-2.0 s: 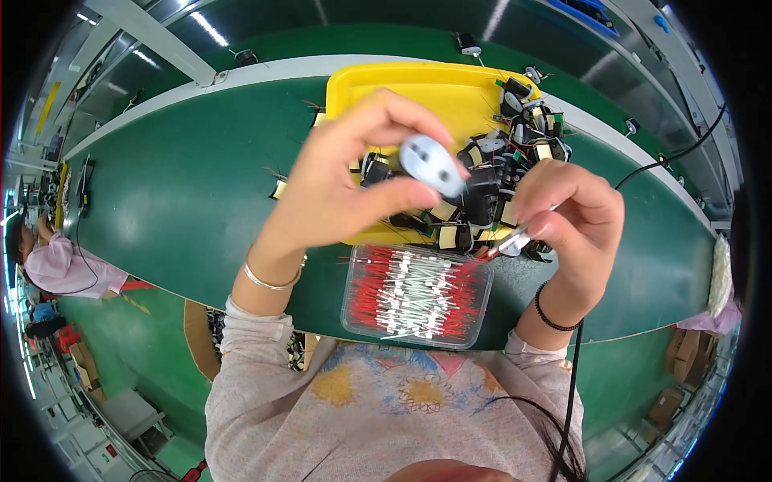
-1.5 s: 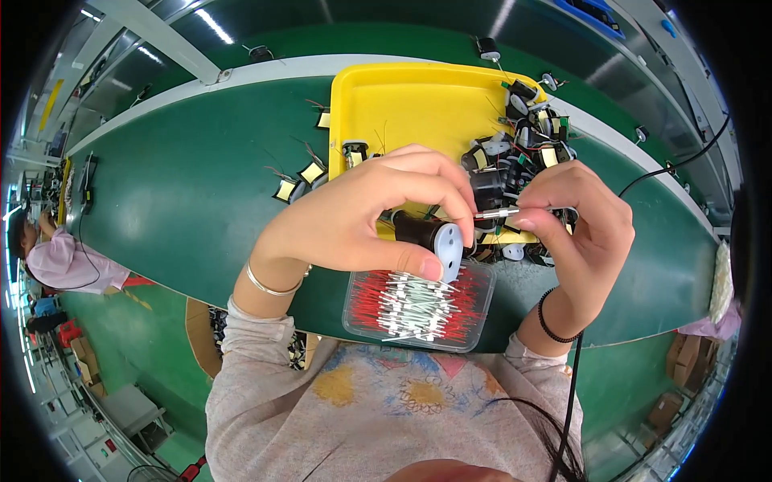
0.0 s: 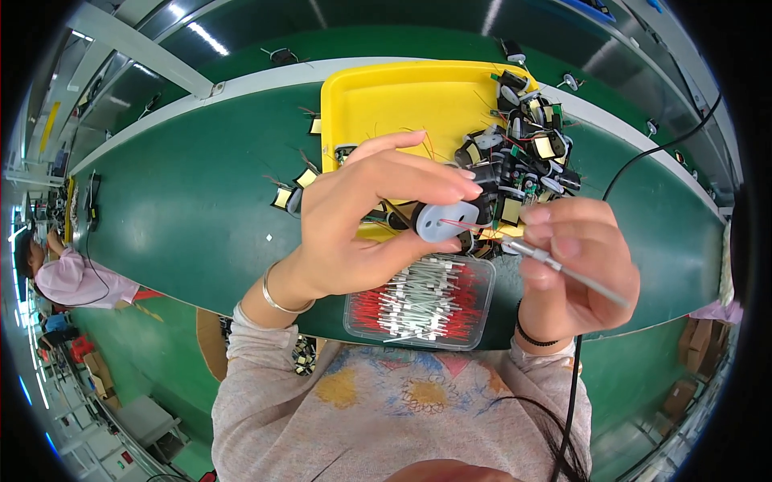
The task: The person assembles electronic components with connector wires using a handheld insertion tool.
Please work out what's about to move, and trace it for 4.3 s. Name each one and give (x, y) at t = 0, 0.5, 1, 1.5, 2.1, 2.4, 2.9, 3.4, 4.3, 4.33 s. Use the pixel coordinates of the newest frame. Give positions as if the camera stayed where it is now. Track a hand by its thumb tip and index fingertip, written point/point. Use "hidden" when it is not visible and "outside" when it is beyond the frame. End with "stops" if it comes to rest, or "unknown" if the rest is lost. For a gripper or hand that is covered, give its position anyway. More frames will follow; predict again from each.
black module with grey oval cap: (437, 219) (437, 214) (437, 215) (435, 212) (430, 230) (420, 217) (423, 245) (429, 187) hidden hidden
white rod with red wires: (549, 260) (526, 276) (532, 277) (537, 262) (535, 254) (498, 220) (507, 213) (527, 198) (358, 37) (359, 31)
left hand: (456, 248)/(443, 191) (449, 224)/(443, 188) (449, 229)/(438, 187) (445, 223)/(435, 187) (446, 237)/(444, 200) (442, 242)/(420, 199) (433, 275)/(406, 224) (440, 203)/(429, 180) (360, 41)/(345, 26) (368, 53)/(353, 35)
right hand: (516, 263)/(562, 241) (474, 277)/(534, 259) (471, 276)/(527, 258) (476, 264)/(525, 244) (463, 246)/(484, 228) (487, 229)/(493, 211) (482, 268)/(475, 231) (496, 193)/(509, 132) (611, 145)/(600, 118) (611, 152)/(598, 130)

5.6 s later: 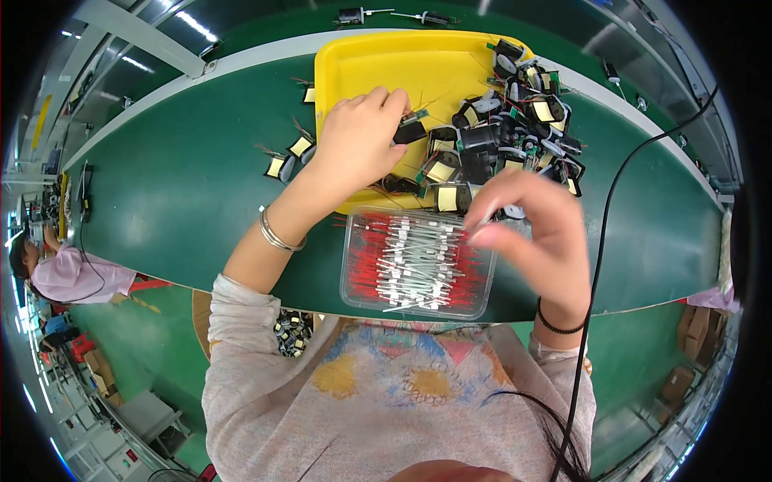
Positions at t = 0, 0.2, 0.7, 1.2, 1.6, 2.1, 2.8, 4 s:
black module with grey oval cap: (408, 130) (420, 87) outside (432, 122) (427, 112) (416, 36) (454, 35) (495, 45)
white rod with red wires: (464, 229) (524, 121) (552, 131) (525, 129) (511, 124) (569, 188) (512, 185) (513, 186)
left hand: (404, 141)/(404, 111) (418, 126)/(426, 91) (425, 141)/(449, 71) (444, 231)/(472, 170) (446, 224)/(458, 170) (446, 162)/(445, 109) (438, 142)/(455, 116) (447, 152)/(456, 113)
right hand: (477, 233)/(485, 216) (524, 136)/(520, 105) (550, 141)/(550, 107) (498, 144)/(520, 110) (495, 135)/(517, 104) (514, 190)/(578, 172) (476, 189)/(535, 173) (483, 181)/(540, 170)

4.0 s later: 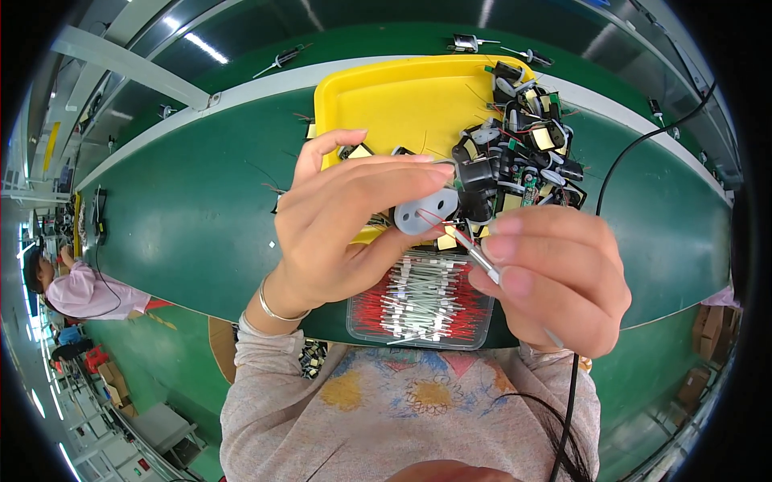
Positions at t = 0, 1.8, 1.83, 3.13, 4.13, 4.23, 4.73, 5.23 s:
black module with grey oval cap: (422, 211) (428, 222) (430, 223) (388, 196) (376, 176) (375, 177) (361, 61) (328, 65)
white rod with red wires: (495, 275) (450, 249) (448, 245) (441, 193) (434, 112) (438, 116) (397, 36) hidden
black module with grey oval cap: (404, 153) (404, 153) (404, 153) (404, 153) (404, 153) (404, 153) (404, 153) (410, 179)
left hand: (434, 216)/(439, 180) (431, 223)/(428, 183) (431, 225)/(429, 183) (415, 212)/(400, 182) (400, 166)/(382, 163) (402, 171)/(381, 167) (375, 56)/(366, 57) (379, 150)/(396, 150)
right hand: (467, 260)/(522, 267) (450, 259)/(491, 259) (451, 254)/(486, 251) (452, 192)/(455, 183) (436, 134)/(436, 103) (425, 136)/(426, 118) (495, 98)/(508, 65) (524, 206)/(511, 217)

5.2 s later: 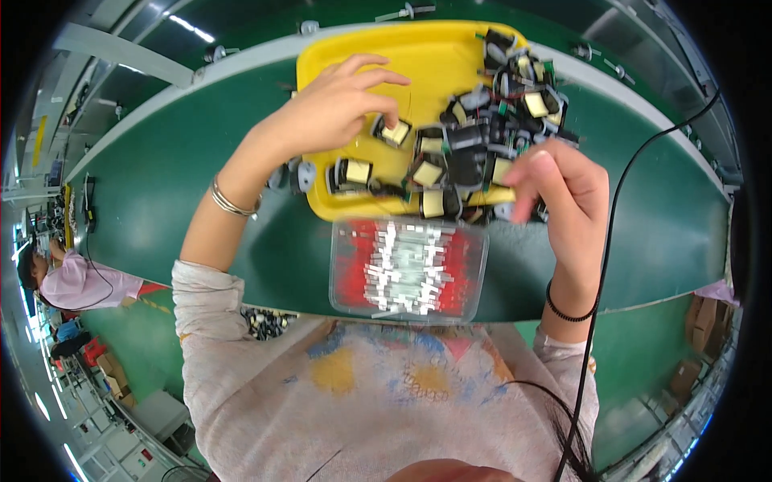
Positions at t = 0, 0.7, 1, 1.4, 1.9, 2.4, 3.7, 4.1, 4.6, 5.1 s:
black module with grey oval cap: (392, 130) (287, 172) (291, 143) (370, 194) (367, 198) (351, 196) (364, 124) (371, 122) (370, 122) (380, 144)
white rod with red wires: hidden hidden (412, 280) (454, 129) (442, 104) (433, 98) (533, 133) (524, 202) (518, 210) (437, 152)
left hand: (364, 114)/(383, 112) (352, 91)/(362, 80) (393, 143)/(386, 86) (417, 258)/(438, 192) (419, 257)/(445, 197) (418, 262)/(437, 191) (420, 179)/(398, 137) (416, 176)/(390, 134) (420, 180)/(381, 131) (417, 200)/(403, 149)
right hand: (524, 165)/(509, 177) (450, 281)/(446, 271) (506, 217)/(498, 187) (530, 113)/(531, 51) (515, 120)/(518, 42) (467, 149)/(463, 121) (475, 222)/(526, 181) (458, 232)/(514, 198) (445, 232)/(509, 205) (460, 205)/(464, 162)

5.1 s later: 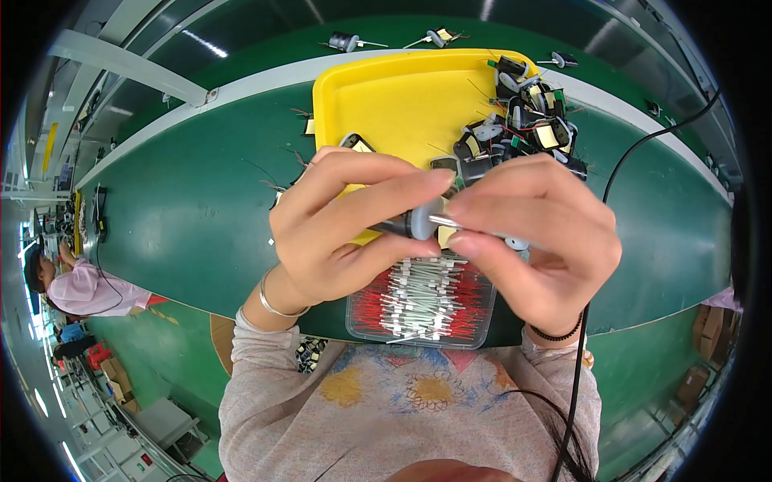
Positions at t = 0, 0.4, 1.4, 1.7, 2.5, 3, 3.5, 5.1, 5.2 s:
black module with grey oval cap: (410, 221) (401, 218) (405, 182) (401, 176) hidden hidden (311, 39) stops
white rod with red wires: (449, 222) (445, 220) (466, 138) (467, 122) hidden hidden (336, 28) stops
black module with grey oval cap: (357, 146) (357, 146) hidden hidden (356, 156) (388, 130) (382, 192) (406, 243) (409, 232)
white rod with red wires: hidden hidden hidden hidden hidden hidden (492, 273) (622, 204) (623, 217)
left hand: (429, 232)/(419, 191) (420, 252)/(394, 203) (417, 182)/(407, 164) (410, 175)/(400, 158) (332, 156)/(348, 146) (380, 143)/(390, 118) (410, 202)/(408, 160) (434, 297)/(448, 235) (439, 289)/(448, 224)
right hand: (466, 239)/(470, 206) (474, 240)/(472, 226) (476, 148)/(486, 94) (441, 132)/(446, 127) (471, 232)/(471, 229) (435, 283)/(436, 275) (490, 269)/(485, 223) (579, 206)/(602, 180) (583, 216)/(607, 189)

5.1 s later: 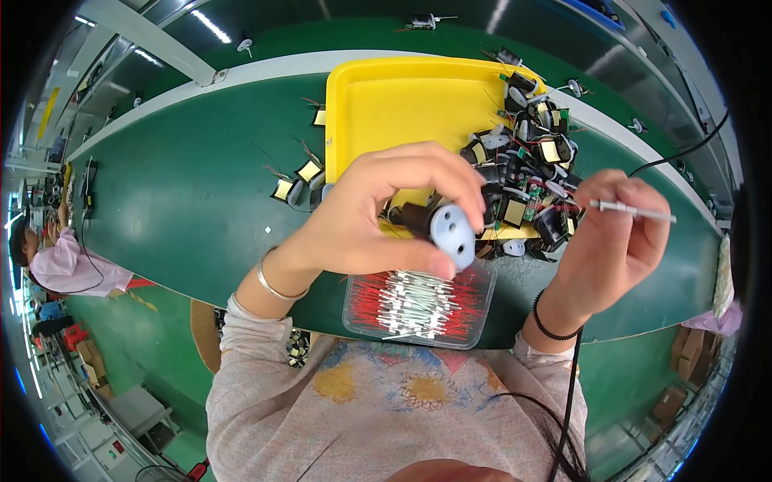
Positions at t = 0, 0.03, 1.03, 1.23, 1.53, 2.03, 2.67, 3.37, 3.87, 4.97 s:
white rod with red wires: (627, 210) (628, 220) (569, 231) (561, 243) (550, 270) (522, 287) (535, 283) (523, 301) (527, 303) (478, 224)
right hand: (593, 208)/(612, 189) (596, 217)/(615, 197) (539, 233)/(564, 215) (532, 237)/(564, 219) (519, 249)/(552, 234) (486, 260)/(533, 249) (493, 265)/(539, 248) (479, 273)/(532, 267) (481, 275)/(538, 264) (494, 233)/(510, 223)

